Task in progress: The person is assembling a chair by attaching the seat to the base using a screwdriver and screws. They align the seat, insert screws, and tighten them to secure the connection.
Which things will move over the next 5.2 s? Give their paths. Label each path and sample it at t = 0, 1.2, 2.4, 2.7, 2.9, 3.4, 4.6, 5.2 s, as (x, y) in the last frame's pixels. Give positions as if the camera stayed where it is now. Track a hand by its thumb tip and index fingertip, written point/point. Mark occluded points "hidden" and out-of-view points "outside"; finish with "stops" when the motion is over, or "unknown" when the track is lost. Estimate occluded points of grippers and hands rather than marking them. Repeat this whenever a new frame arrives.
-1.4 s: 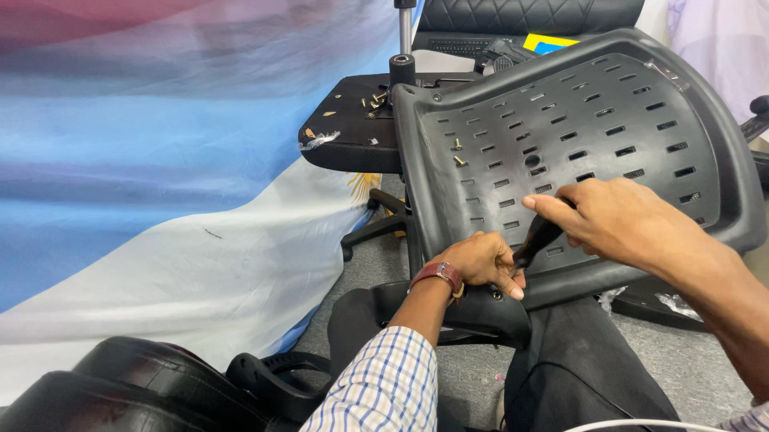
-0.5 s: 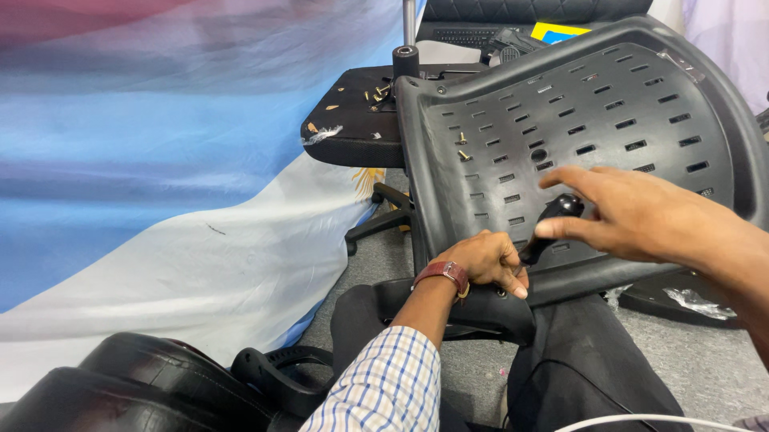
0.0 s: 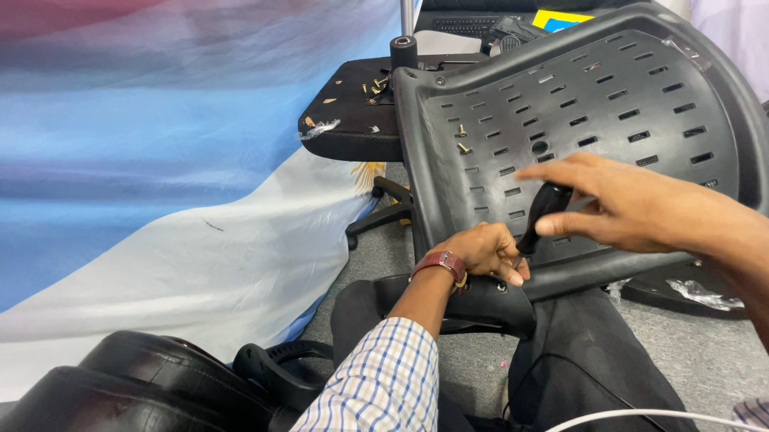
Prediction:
black-handled screwdriver: (533, 234) (550, 247) (551, 247) (540, 246) (544, 245) (544, 251) (548, 248) (541, 249)
left hand: (517, 281)/(496, 274) (518, 280)/(517, 266) (516, 289)/(520, 282) (508, 282)/(488, 272) (520, 283)/(495, 274) (516, 289)/(524, 281) (520, 290)/(500, 282) (513, 293)/(495, 282)
right hand: (539, 225)/(524, 177) (553, 203)/(583, 222) (560, 201)/(590, 217) (557, 256)/(554, 221) (557, 209)/(584, 213) (564, 234)/(582, 232) (571, 201)/(600, 226) (559, 223)/(576, 209)

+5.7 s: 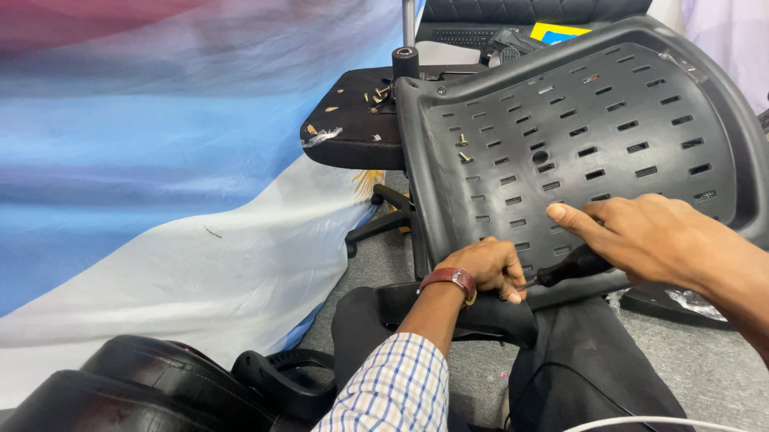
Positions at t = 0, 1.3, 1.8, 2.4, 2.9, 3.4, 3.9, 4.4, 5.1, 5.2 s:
black-handled screwdriver: (559, 272) (543, 252) (536, 252) (546, 255) (552, 262) (547, 262) (552, 267) (557, 265) (568, 262) (576, 266)
left hand: (519, 302)/(525, 290) (552, 274)/(536, 230) (556, 294)/(527, 250) (564, 298)/(540, 258) (546, 293)/(531, 271) (543, 293)/(533, 272) (548, 302)/(534, 278) (549, 300)/(534, 280) (549, 292)/(552, 278) (546, 303)/(536, 287)
right hand: (616, 245)/(551, 200) (546, 238)/(532, 222) (536, 245)/(563, 229) (543, 245)/(572, 229) (551, 245)/(572, 214) (551, 249)/(562, 209) (539, 273)/(588, 223) (562, 256)/(601, 217) (559, 266)/(620, 237) (559, 261)/(632, 239)

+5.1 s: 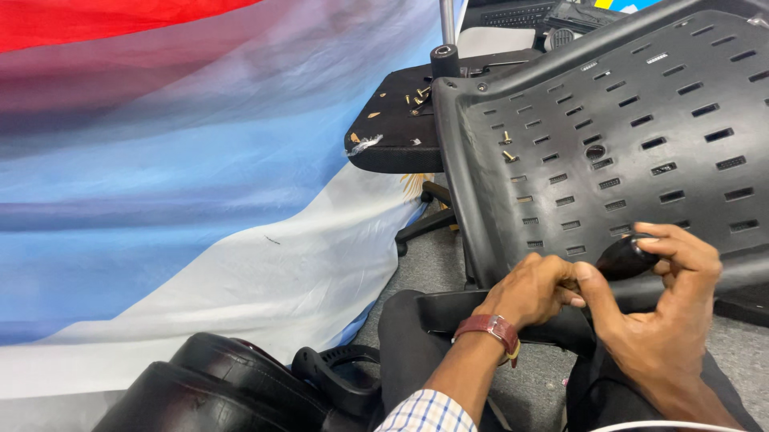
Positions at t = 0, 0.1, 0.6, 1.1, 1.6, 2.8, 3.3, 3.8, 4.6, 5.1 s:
black-handled screwdriver: (604, 268) (613, 272) (592, 272) (591, 270) (606, 283) (588, 264) (593, 277) (594, 273) stops
left hand: (586, 297)/(591, 281) (584, 308)/(574, 290) (587, 309)/(589, 284) (578, 315)/(552, 293) (584, 316)/(568, 296) (580, 310)/(576, 274) (575, 306)/(579, 264) (582, 314)/(558, 290) (585, 316)/(571, 280) (574, 299)/(572, 279)
right hand: (590, 273)/(657, 244) (587, 270)/(668, 248) (584, 276)/(621, 226) (600, 265)/(635, 223) (598, 261)/(654, 232) (600, 265)/(622, 224) (589, 263)/(620, 247) (585, 258)/(621, 235) (586, 270)/(627, 240) (585, 262)/(624, 229)

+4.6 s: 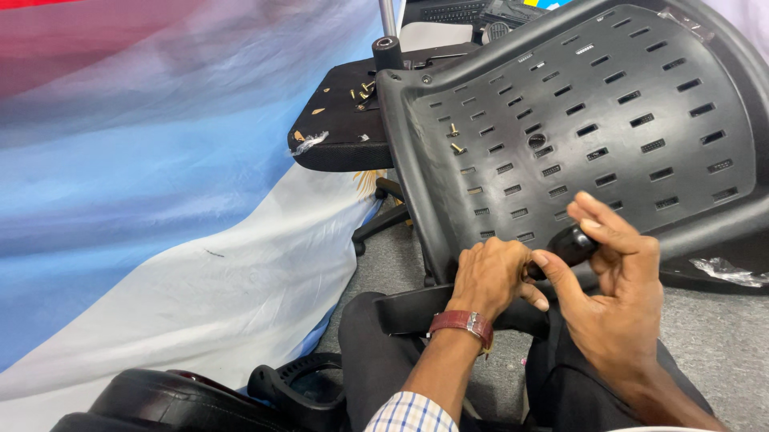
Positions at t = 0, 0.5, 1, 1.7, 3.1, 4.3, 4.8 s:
black-handled screwdriver: (550, 259) (550, 260) (554, 252) (551, 255) (543, 242) stops
left hand: (545, 307)/(530, 272) (534, 291)/(531, 271) (538, 296)/(529, 266) (540, 302)/(518, 278) (526, 294)/(507, 275) (538, 289)/(538, 250) (537, 288)/(527, 258)
right hand: (546, 264)/(583, 231) (544, 255)/(578, 219) (559, 251)/(603, 212) (540, 259)/(597, 219) (551, 236)/(562, 184) (545, 235)/(569, 172) (530, 231)/(547, 179)

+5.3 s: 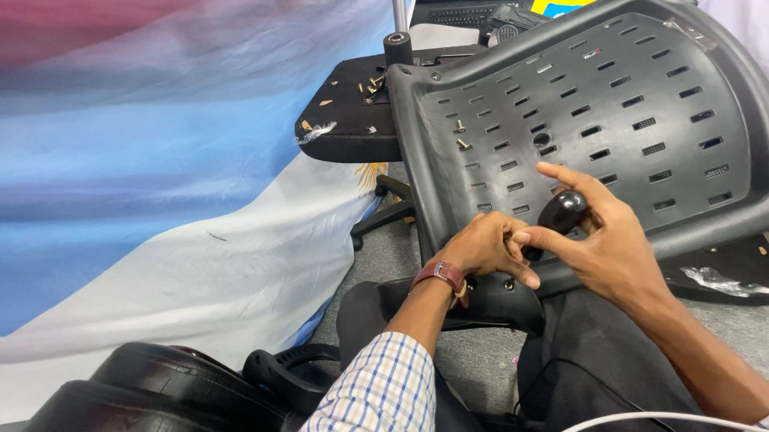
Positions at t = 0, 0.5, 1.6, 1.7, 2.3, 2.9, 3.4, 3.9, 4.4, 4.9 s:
black-handled screwdriver: (540, 239) (533, 233) (543, 239) (539, 237) (537, 234) (540, 242) (540, 237) (542, 237) (550, 232) (553, 220)
left hand: (529, 286)/(512, 257) (523, 283)/(504, 256) (526, 282)/(515, 254) (531, 278)/(545, 258) (527, 270)/(532, 255) (531, 277)/(516, 264) (525, 275)/(526, 267) (528, 277)/(527, 265) (529, 272)/(533, 258) (532, 256)/(536, 242)
right hand: (532, 240)/(546, 178) (536, 226)/(543, 174) (535, 230)/(550, 171) (536, 228)/(569, 146) (539, 223)/(549, 171) (532, 231)/(547, 173) (536, 230)/(547, 173) (536, 228)/(548, 173) (545, 216)/(564, 154) (549, 197)/(572, 134)

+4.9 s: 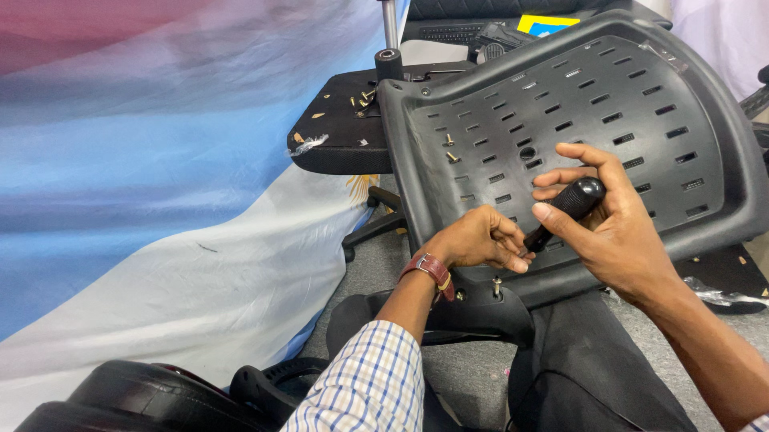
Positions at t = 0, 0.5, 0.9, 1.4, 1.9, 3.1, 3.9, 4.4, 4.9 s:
black-handled screwdriver: (543, 233) (535, 218) (537, 183) (560, 169) (555, 192) (556, 211) (544, 205) (521, 239) (504, 261)
brass screw: (496, 287) (483, 269) hidden hidden hidden hidden (489, 283) stops
left hand: (524, 268)/(527, 254) (514, 257)/(516, 243) (502, 249)/(509, 218) (474, 194)/(475, 196) (465, 189)/(468, 179) (470, 231)/(476, 228) (478, 265)/(480, 258) (459, 312)/(464, 265) (450, 347)/(460, 270)
right hand: (540, 211)/(560, 150) (540, 190)/(557, 142) (547, 148)/(575, 98) (594, 128)/(625, 112) (572, 175)/(615, 161) (573, 187)/(611, 167) (567, 173)/(593, 142) (539, 209)/(552, 166) (511, 247)/(519, 195)

